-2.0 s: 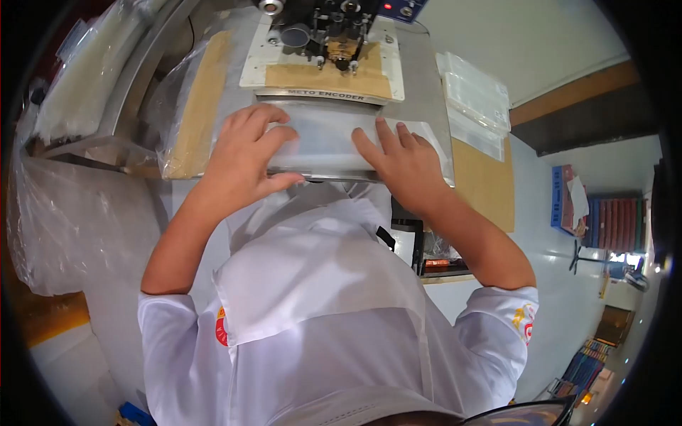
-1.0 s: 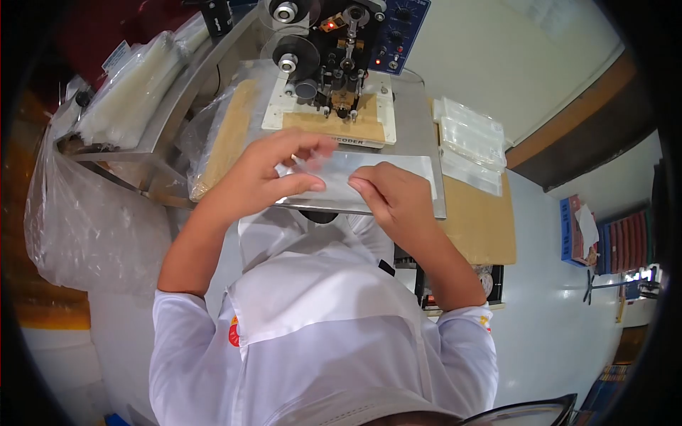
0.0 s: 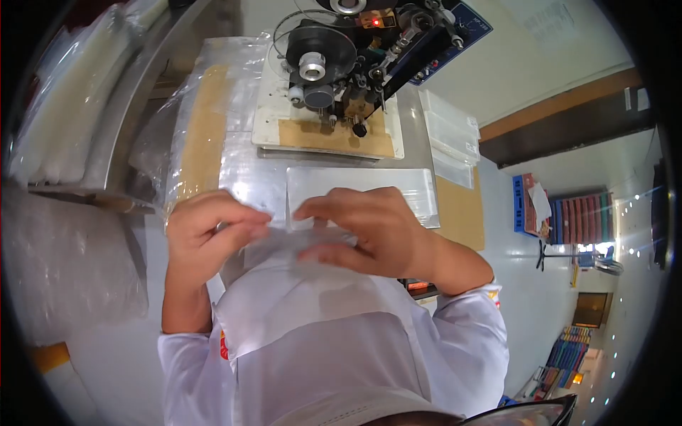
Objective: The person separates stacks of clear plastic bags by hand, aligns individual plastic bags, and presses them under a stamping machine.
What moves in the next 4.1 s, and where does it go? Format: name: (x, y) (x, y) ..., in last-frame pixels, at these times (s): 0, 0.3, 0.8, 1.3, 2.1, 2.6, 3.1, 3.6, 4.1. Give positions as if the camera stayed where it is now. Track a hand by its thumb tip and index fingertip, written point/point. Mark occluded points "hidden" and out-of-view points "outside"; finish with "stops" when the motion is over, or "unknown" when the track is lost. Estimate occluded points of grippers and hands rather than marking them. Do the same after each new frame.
clear plastic bag: (293, 236) (269, 239) (349, 273) (420, 231) (395, 218) (360, 154) (357, 140) (452, 144) (451, 221)
left hand: (261, 230)/(259, 216) (249, 238)/(239, 226) (336, 280)/(336, 276) (413, 226)/(415, 218) (344, 214)/(346, 184) (336, 190)/(345, 167) (339, 166)/(344, 147) (345, 200)/(355, 161) (332, 222)/(348, 202)
right hand: (308, 248)/(312, 236) (288, 250)/(292, 236) (376, 273)/(373, 265) (452, 242)/(449, 216) (386, 282)/(414, 268) (404, 180)/(389, 160) (400, 157)/(386, 140) (452, 152)/(440, 133) (440, 226)/(442, 216)

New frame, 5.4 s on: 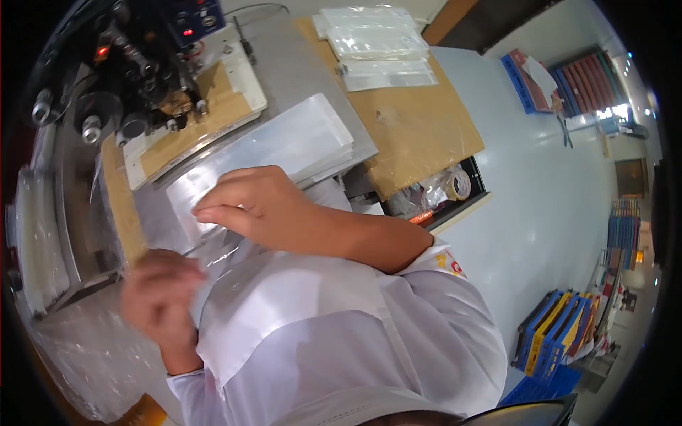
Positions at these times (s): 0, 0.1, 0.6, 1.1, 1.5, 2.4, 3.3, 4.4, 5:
clear plastic bag: (213, 247) (210, 250) (190, 251) (168, 220) (184, 213) (195, 245) (183, 144) (231, 108) (417, 131)
left hand: (188, 260)/(184, 262) (195, 255)/(188, 254) (163, 264)/(149, 233) (138, 230)/(144, 202) (146, 213)/(147, 187) (164, 244)/(164, 234) (170, 160)/(165, 147) (165, 227)/(151, 201) (202, 233)/(202, 206)
right hand: (214, 230)/(204, 221) (210, 236)/(205, 227) (190, 220)/(191, 214) (220, 199)/(178, 203) (232, 190)/(197, 190) (228, 234)/(209, 211) (246, 149)/(211, 136) (265, 107)/(233, 104) (402, 141)/(394, 126)

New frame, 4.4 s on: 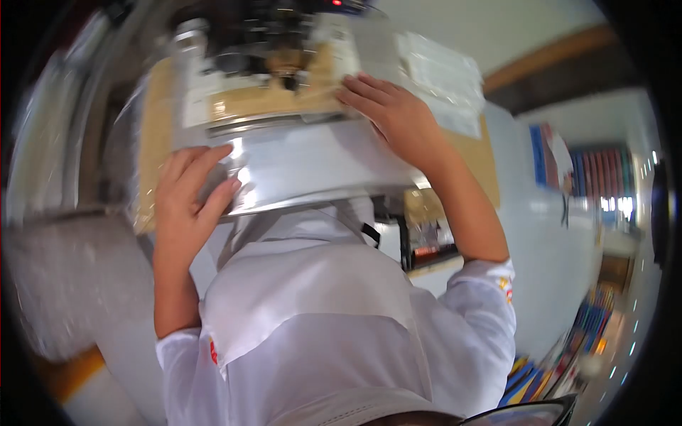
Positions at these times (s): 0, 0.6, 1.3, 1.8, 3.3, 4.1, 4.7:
clear plastic bag: (346, 98) (455, 175) (468, 184) (468, 184) (468, 184) hidden hidden
clear plastic bag: hidden hidden (312, 184) (318, 228) (294, 145) (310, 100) (452, 103)
left hand: (231, 184)/(227, 151) (266, 204)/(279, 178) (274, 250)/(277, 234) (313, 275)/(310, 275) (252, 116)/(252, 97) (269, 193)/(270, 179) (256, 215)/(258, 180)
right hand: (370, 111)/(343, 94) (439, 179)/(437, 164) (325, 164)/(300, 156) (290, 215)/(287, 208) (364, 176)/(313, 148) (369, 107)/(334, 88) (469, 107)/(450, 77)

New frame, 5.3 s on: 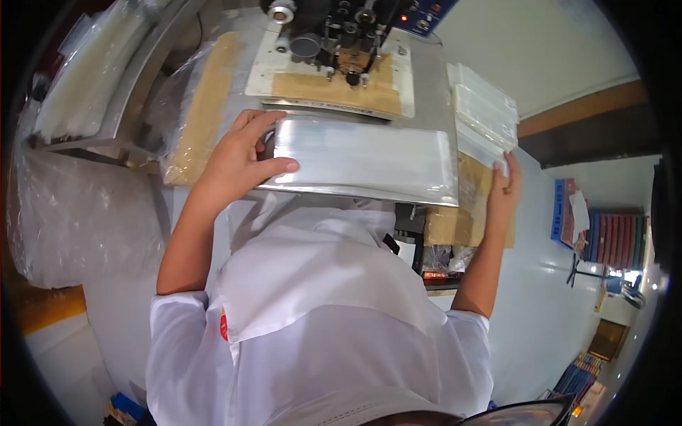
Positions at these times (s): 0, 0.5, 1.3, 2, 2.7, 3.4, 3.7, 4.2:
clear plastic bag: (487, 186) (486, 207) (486, 207) (486, 207) (486, 207) (486, 207) hidden hidden
clear plastic bag: hidden (318, 153) (306, 153) (362, 159) (327, 171) (359, 160) (367, 120) (354, 101)
left hand: (292, 167)/(284, 120) (269, 150)/(270, 138) (280, 155)/(282, 147) (288, 133)/(288, 93) (299, 160)/(283, 158) (328, 140)/(328, 140) (327, 97)/(327, 108) (319, 132)/(327, 114)
right hand: (496, 164)/(506, 152) (312, 143)/(308, 131) (324, 168)/(319, 162) (348, 188)/(352, 158) (355, 194)/(352, 185) (360, 187)/(372, 125) (415, 155)/(398, 118) (414, 127)/(383, 108)

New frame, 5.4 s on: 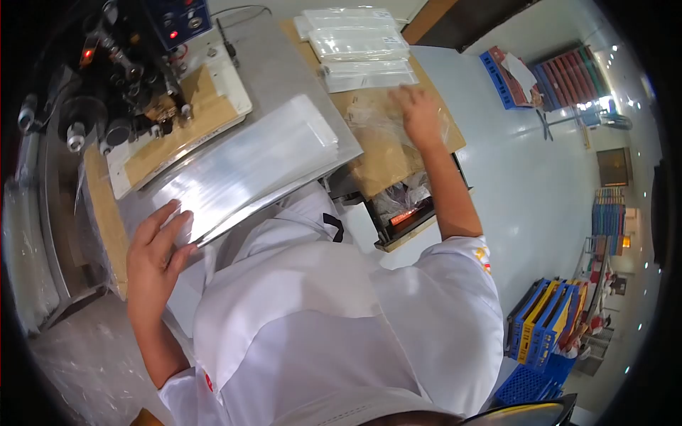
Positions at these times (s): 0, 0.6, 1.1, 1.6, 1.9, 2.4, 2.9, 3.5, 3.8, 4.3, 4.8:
clear plastic bag: (392, 115) (385, 138) (385, 138) (385, 138) (385, 138) (385, 138) hidden hidden hidden hidden hidden
clear plastic bag: hidden (240, 169) (181, 221) (184, 255) (175, 237) (198, 147) (189, 131) (195, 123) (364, 80) (396, 127) (398, 128)
left hand: (192, 251)/(184, 217) (182, 247)/(179, 238) (112, 260)/(91, 243) (112, 278)/(91, 251) (107, 247)/(108, 242) (167, 150)/(163, 142) (175, 170)/(164, 154) (173, 170)/(161, 148) (175, 187)/(168, 160) (191, 245)/(182, 207) (183, 248)/(180, 227)
right hand: (406, 108)/(391, 92) (380, 64)/(389, 43) (156, 247)/(151, 233) (170, 273)/(171, 271) (191, 275)/(175, 242) (222, 176)/(192, 142) (212, 151)/(194, 101) (237, 122)/(211, 104) (351, 64)/(332, 46) (383, 142)/(381, 134) (392, 82)/(394, 68)

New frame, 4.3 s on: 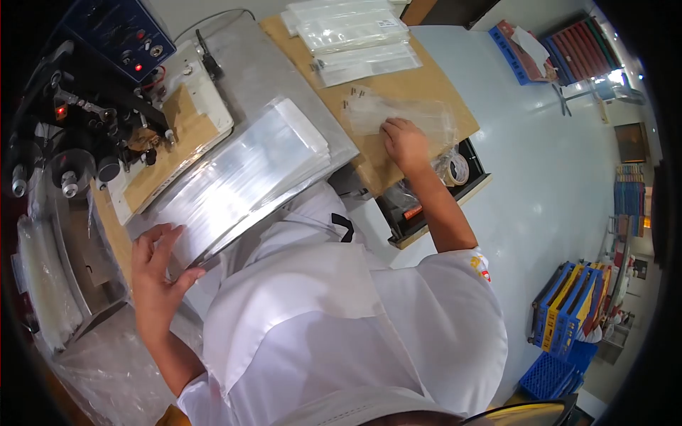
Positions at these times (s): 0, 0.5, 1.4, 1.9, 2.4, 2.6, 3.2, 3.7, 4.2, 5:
clear plastic bag: hidden hidden (151, 223) (197, 217) (129, 319) (130, 326) (171, 314) (133, 332) (148, 313) (123, 321)
left hand: (191, 265)/(178, 231) (184, 268)/(179, 250) (138, 265)/(131, 263) (169, 265)/(167, 256) (154, 367)/(113, 385) (125, 330)/(68, 323) (180, 333)/(173, 338) (131, 340)/(117, 346) (169, 329)/(158, 341) (100, 335)/(94, 334)
right hand: (387, 135)/(385, 126) (383, 73)/(383, 56) (152, 193)/(149, 177) (246, 224)/(223, 194) (153, 310)/(122, 274) (159, 341)/(142, 330) (165, 292)/(154, 289) (144, 314)/(140, 312) (153, 295)/(138, 289) (157, 319)/(148, 301)

